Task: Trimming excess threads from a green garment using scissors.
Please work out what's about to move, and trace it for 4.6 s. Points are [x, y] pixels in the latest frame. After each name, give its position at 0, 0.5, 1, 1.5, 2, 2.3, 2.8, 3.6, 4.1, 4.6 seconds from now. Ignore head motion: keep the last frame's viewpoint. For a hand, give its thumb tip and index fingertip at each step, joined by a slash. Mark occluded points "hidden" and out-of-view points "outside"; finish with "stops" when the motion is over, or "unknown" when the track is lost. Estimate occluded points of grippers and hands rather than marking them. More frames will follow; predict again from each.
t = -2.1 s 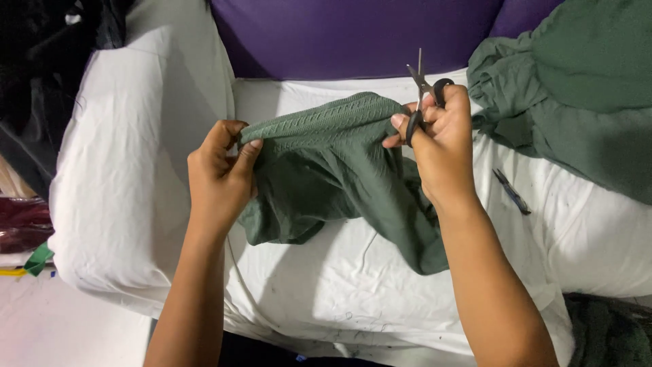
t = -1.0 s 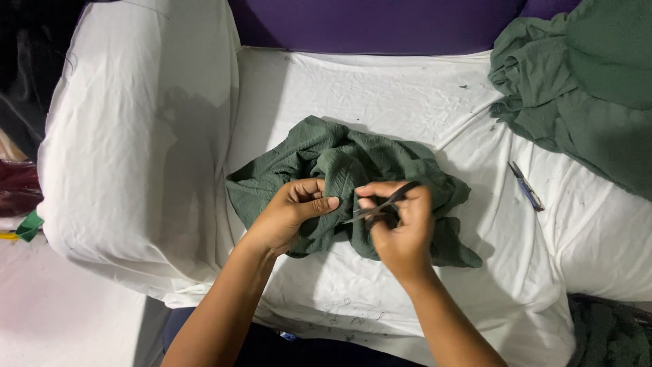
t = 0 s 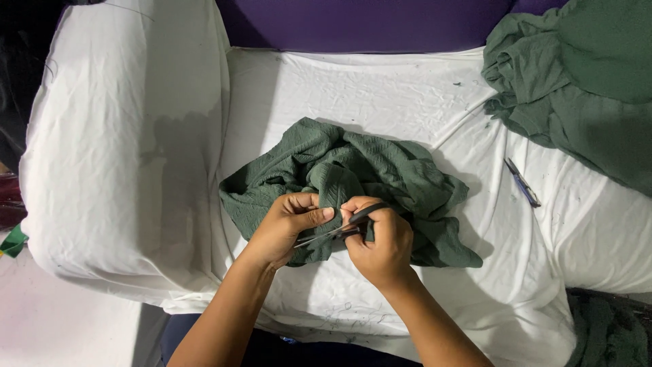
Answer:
black-handled scissors: [346, 226] [387, 224] [377, 191] [457, 192] [432, 206] [405, 199] [400, 188] [428, 189] [420, 196] [429, 219]
left hand: [337, 211]/[339, 214] [334, 204]/[337, 210] [358, 240]/[368, 219] [346, 225]/[320, 216] [287, 218]/[278, 189] [273, 173]/[276, 177] [306, 221]/[308, 194] [263, 170]/[279, 157] [271, 176]/[268, 174] [275, 228]/[273, 203]
right hand: [343, 207]/[353, 215] [367, 216]/[390, 209] [362, 195]/[387, 189] [422, 184]/[445, 191] [401, 203]/[426, 200] [383, 202]/[415, 193] [375, 200]/[415, 185] [389, 201]/[405, 181] [412, 207]/[432, 191] [403, 226]/[426, 212]

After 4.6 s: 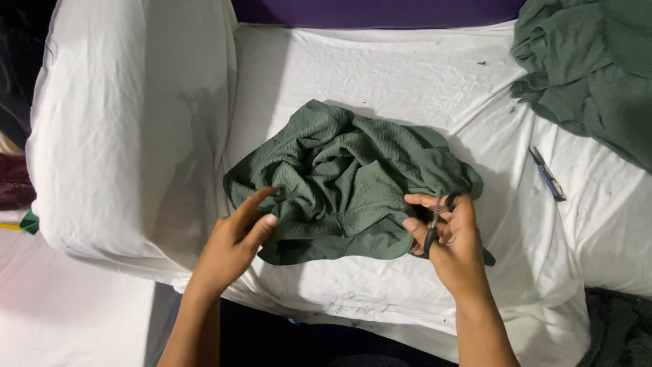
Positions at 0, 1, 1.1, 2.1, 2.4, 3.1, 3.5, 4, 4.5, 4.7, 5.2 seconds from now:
green crinkled garment: [351, 183] [350, 178] [348, 178] [345, 178] [341, 175] stops
black-handled scissors: [436, 214] [434, 201] [416, 205] [378, 160] [391, 153] [392, 179] [385, 186] [373, 194] [357, 178] [344, 183] [379, 201]
left hand: [275, 217]/[275, 192] [265, 207]/[234, 191] [280, 214]/[245, 190] [280, 167]/[286, 168] [271, 166]/[276, 158] [274, 169]/[283, 157] [284, 168]/[286, 152] [316, 171]/[314, 169] [299, 167]/[307, 173] [298, 165]/[305, 171] [293, 161]/[302, 167]
right hand: [408, 220]/[433, 206] [415, 201]/[439, 188] [401, 202]/[416, 187] [363, 167]/[383, 152] [381, 155]/[401, 142] [386, 185]/[401, 175] [380, 197]/[394, 180] [367, 188]/[368, 183] [362, 186]/[365, 173] [348, 188]/[351, 175] [349, 207]/[368, 194]

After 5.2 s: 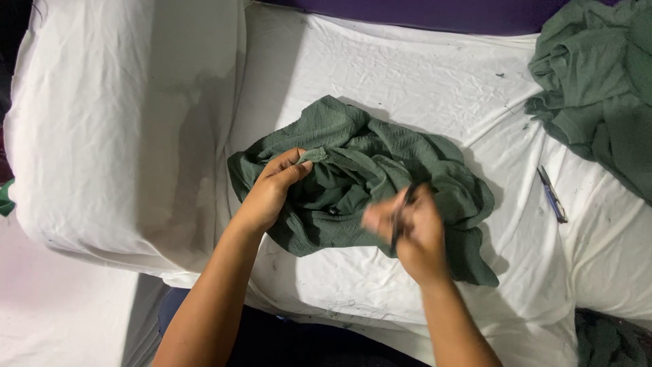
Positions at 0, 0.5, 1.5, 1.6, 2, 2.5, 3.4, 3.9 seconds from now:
black-handled scissors: [399, 216] [370, 197] [423, 154] [419, 156] [426, 203] [411, 191] [445, 201] [474, 203]
left hand: [311, 164]/[320, 170] [306, 166]/[321, 170] [312, 190]/[288, 167] [302, 202]/[290, 174] [254, 161]/[258, 142] [235, 155]/[266, 157] [240, 162]/[270, 156] [257, 181]/[267, 180]
right hand: [367, 219]/[389, 207] [349, 203]/[376, 187] [403, 158]/[431, 155] [402, 161]/[424, 157] [395, 193]/[421, 190] [394, 199]/[419, 192] [413, 196]/[406, 189] [435, 194]/[446, 198]

